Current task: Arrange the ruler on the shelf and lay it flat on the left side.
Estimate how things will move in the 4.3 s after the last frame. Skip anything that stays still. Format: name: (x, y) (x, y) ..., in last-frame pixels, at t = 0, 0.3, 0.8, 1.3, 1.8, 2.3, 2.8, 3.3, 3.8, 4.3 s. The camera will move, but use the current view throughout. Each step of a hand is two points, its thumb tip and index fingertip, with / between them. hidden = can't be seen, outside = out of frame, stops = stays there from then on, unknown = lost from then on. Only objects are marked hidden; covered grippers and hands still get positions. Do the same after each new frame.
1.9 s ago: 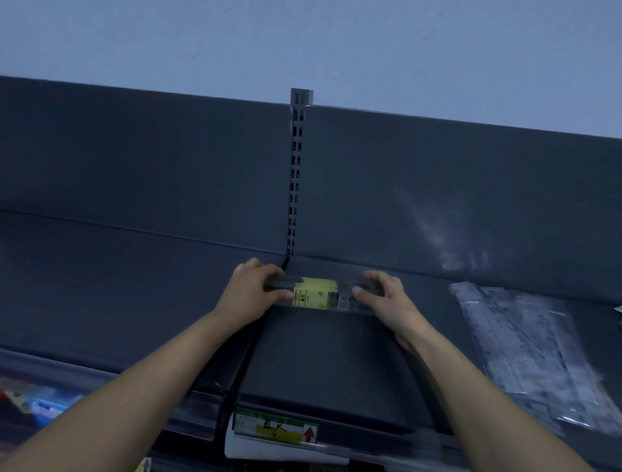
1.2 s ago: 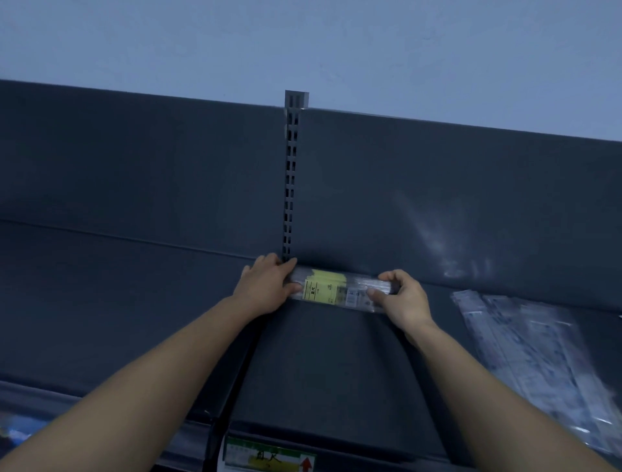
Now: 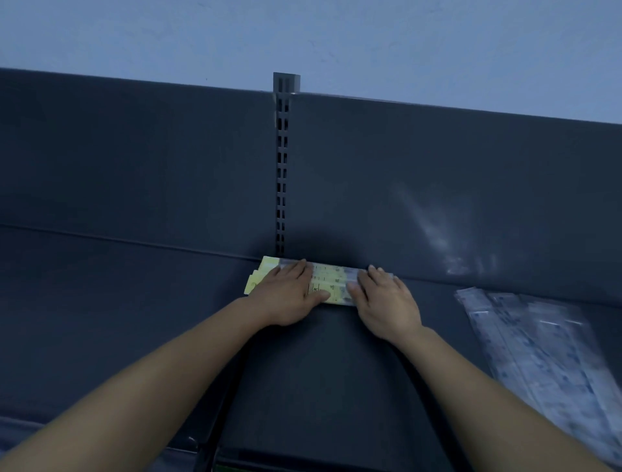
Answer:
stack of yellow-labelled packaged rulers: (326, 283) (325, 291) (327, 301) (324, 313) (323, 338) (323, 333) (319, 330) (316, 335) (316, 352) (313, 358)
left hand: (324, 289)/(310, 260) (321, 287)/(304, 260) (316, 305)/(301, 271) (311, 329)/(297, 286) (305, 367)/(292, 312) (320, 306)/(302, 268) (320, 303)/(297, 268) (317, 329)/(303, 283) (310, 382)/(295, 317) (296, 332)/(281, 289)
right hand: (351, 281)/(360, 267) (351, 285)/(364, 267) (359, 307)/(368, 281) (352, 330)/(371, 301) (355, 366)/(373, 327) (353, 307)/(375, 284) (342, 300)/(365, 280) (342, 321)/(360, 295) (339, 364)/(359, 323) (355, 337)/(368, 309)

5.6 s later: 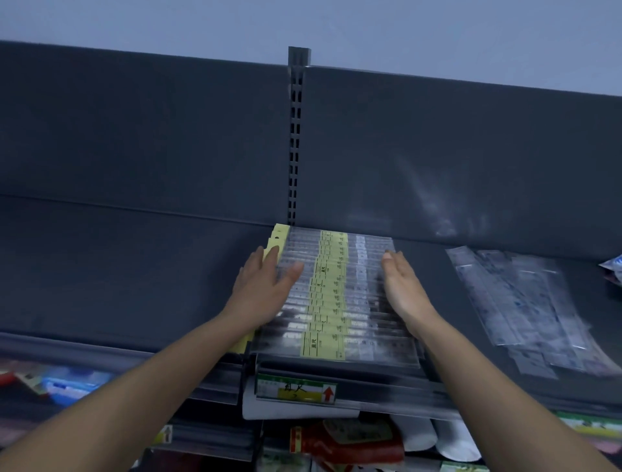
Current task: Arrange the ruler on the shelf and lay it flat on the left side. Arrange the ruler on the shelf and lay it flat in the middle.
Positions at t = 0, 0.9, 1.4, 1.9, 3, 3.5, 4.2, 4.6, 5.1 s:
bunch of rulers in clear sleeves: (523, 309) (523, 309) (515, 308) (524, 304) (494, 266) (518, 266) (512, 268) (531, 272) (526, 277)
single ruler in clear sleeve: hidden hidden hidden hidden hidden hidden outside (620, 268) outside
left hand: (301, 263)/(278, 244) (292, 247)/(288, 232) (436, 274)/(427, 252) (545, 305)/(505, 282) (488, 254)/(501, 230) (541, 266)/(535, 233) (515, 257)/(511, 228) (541, 268)/(540, 246) (538, 267)/(535, 255)
right hand: (386, 252)/(388, 245) (377, 257)/(380, 245) (490, 267)/(511, 248) (552, 310)/(551, 294) (527, 252)/(508, 250) (544, 243)/(540, 235) (580, 231)/(592, 249) (558, 263)/(560, 269) (574, 250)/(568, 269)

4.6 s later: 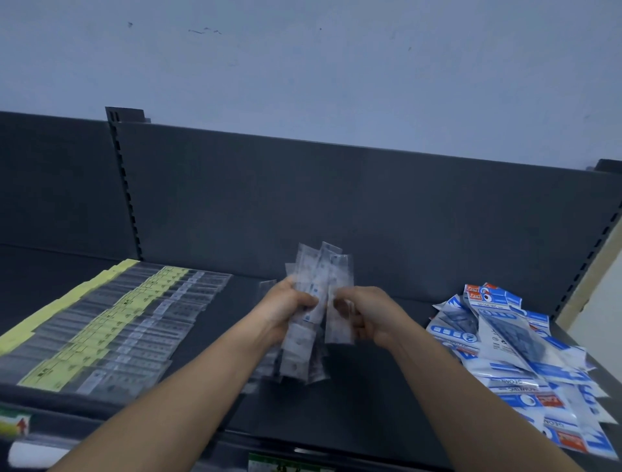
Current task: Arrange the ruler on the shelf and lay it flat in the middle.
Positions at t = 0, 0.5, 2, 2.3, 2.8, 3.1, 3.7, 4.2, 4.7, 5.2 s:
bunch of rulers in clear sleeves: (309, 307) (318, 313) (321, 304) (319, 314) (307, 302) (308, 295) (313, 310) (328, 304) (322, 309) (329, 308)
single ruler in clear sleeve: (340, 300) (363, 291) (366, 338) (369, 352) (369, 352) (369, 352) hidden hidden hidden hidden
small bundle of rulers in clear sleeves: hidden hidden hidden hidden (360, 262) (352, 269) (357, 318) (356, 338) stops
left hand: (318, 303)/(326, 282) (326, 303)/(332, 291) (340, 297)/(336, 289) (344, 294)/(346, 290) (315, 278)/(325, 274) (336, 267)/(330, 259) (312, 279)/(326, 283) (321, 275)/(334, 276) (313, 274)/(324, 275) (322, 274)/(339, 275)
right hand: (332, 298)/(333, 305) (357, 286)/(349, 305) (362, 323)/(379, 304) (361, 293)/(357, 269) (352, 277)/(357, 283) (343, 289)/(347, 281) (365, 327)/(377, 315) (339, 304)/(345, 307) (362, 261)/(364, 264) (336, 299)/(347, 284)

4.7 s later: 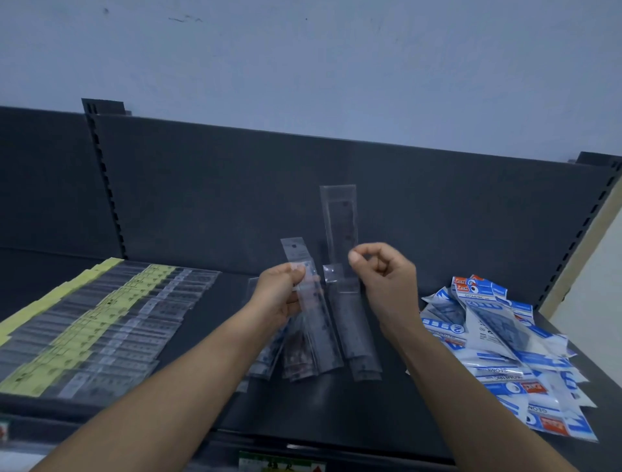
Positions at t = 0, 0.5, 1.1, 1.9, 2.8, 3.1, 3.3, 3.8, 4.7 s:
bunch of rulers in clear sleeves: (311, 304) (319, 303) (286, 321) (253, 319) (260, 300) (274, 298) (291, 305) (271, 298) (284, 333)
left hand: (303, 269)/(314, 270) (312, 269)/(329, 269) (300, 329)/(261, 275) (259, 286)/(256, 277) (272, 279)/(273, 267) (290, 282)/(288, 271) (306, 285)/(305, 278) (269, 267)/(286, 273) (315, 306)/(316, 301)
right hand: (350, 255)/(352, 258) (325, 294)/(336, 278) (325, 307)/(317, 295) (280, 296)/(280, 292) (328, 238)/(306, 252) (349, 304)/(348, 287) (333, 306)/(335, 263) (353, 281)/(358, 267) (357, 262)/(366, 267)

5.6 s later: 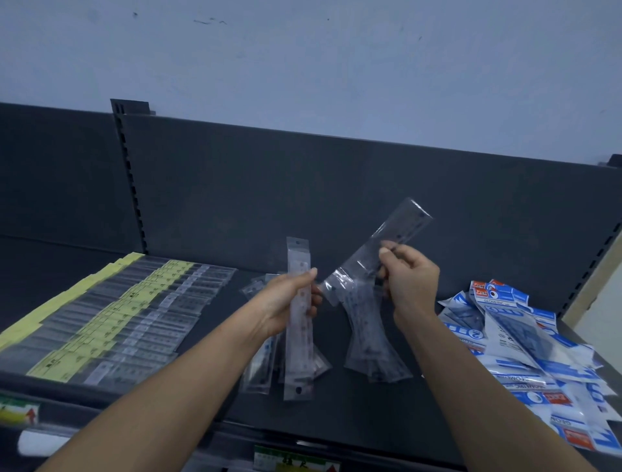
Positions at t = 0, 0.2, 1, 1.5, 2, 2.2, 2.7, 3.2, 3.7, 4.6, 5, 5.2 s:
bunch of rulers in clear sleeves: (299, 317) (301, 316) (304, 312) (323, 313) (333, 309) (345, 300) (279, 331) (279, 336) (284, 320) (289, 320) (289, 313) (273, 313)
left hand: (317, 273)/(320, 281) (303, 279)/(321, 281) (324, 278)/(323, 276) (319, 259)/(334, 279) (326, 277)/(329, 277) (334, 274)/(336, 278) (309, 325)/(265, 272) (287, 315)/(273, 295) (289, 300)/(274, 284) (296, 292)/(288, 281) (293, 291)/(282, 280) (286, 289)/(272, 279)
right hand: (382, 252)/(378, 247) (392, 256)/(372, 257) (366, 314)/(372, 281) (346, 289)/(340, 283) (379, 311)/(377, 307) (351, 286)/(358, 298) (333, 306)/(331, 296) (296, 321)/(302, 297) (307, 303)/(313, 284) (303, 303)/(315, 288) (317, 285)/(320, 293) (340, 271)/(341, 278)

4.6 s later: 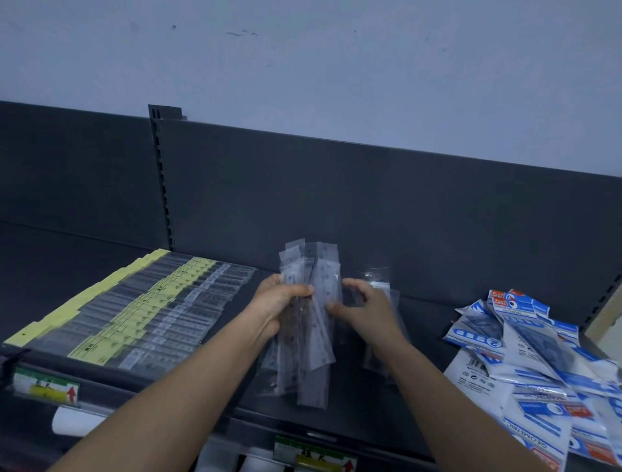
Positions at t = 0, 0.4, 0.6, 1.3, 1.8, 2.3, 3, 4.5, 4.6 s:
bunch of rulers in clear sleeves: (308, 319) (308, 312) (293, 311) (305, 308) (312, 307) (319, 310) (336, 307) (321, 308) (327, 314)
left hand: (316, 292)/(308, 281) (312, 291)/(302, 280) (305, 289)/(293, 279) (319, 284)/(308, 275) (325, 287)/(313, 276) (332, 287)/(323, 279) (347, 283)/(341, 276) (334, 282)/(336, 277) (343, 287)/(345, 280)
right hand: (322, 303)/(334, 289) (336, 286)/(339, 294) (359, 273)/(360, 281) (355, 274)/(361, 280) (370, 252)/(376, 263) (390, 269)/(383, 259) (347, 285)/(348, 293) (363, 282)/(379, 261) (364, 279)/(381, 261)

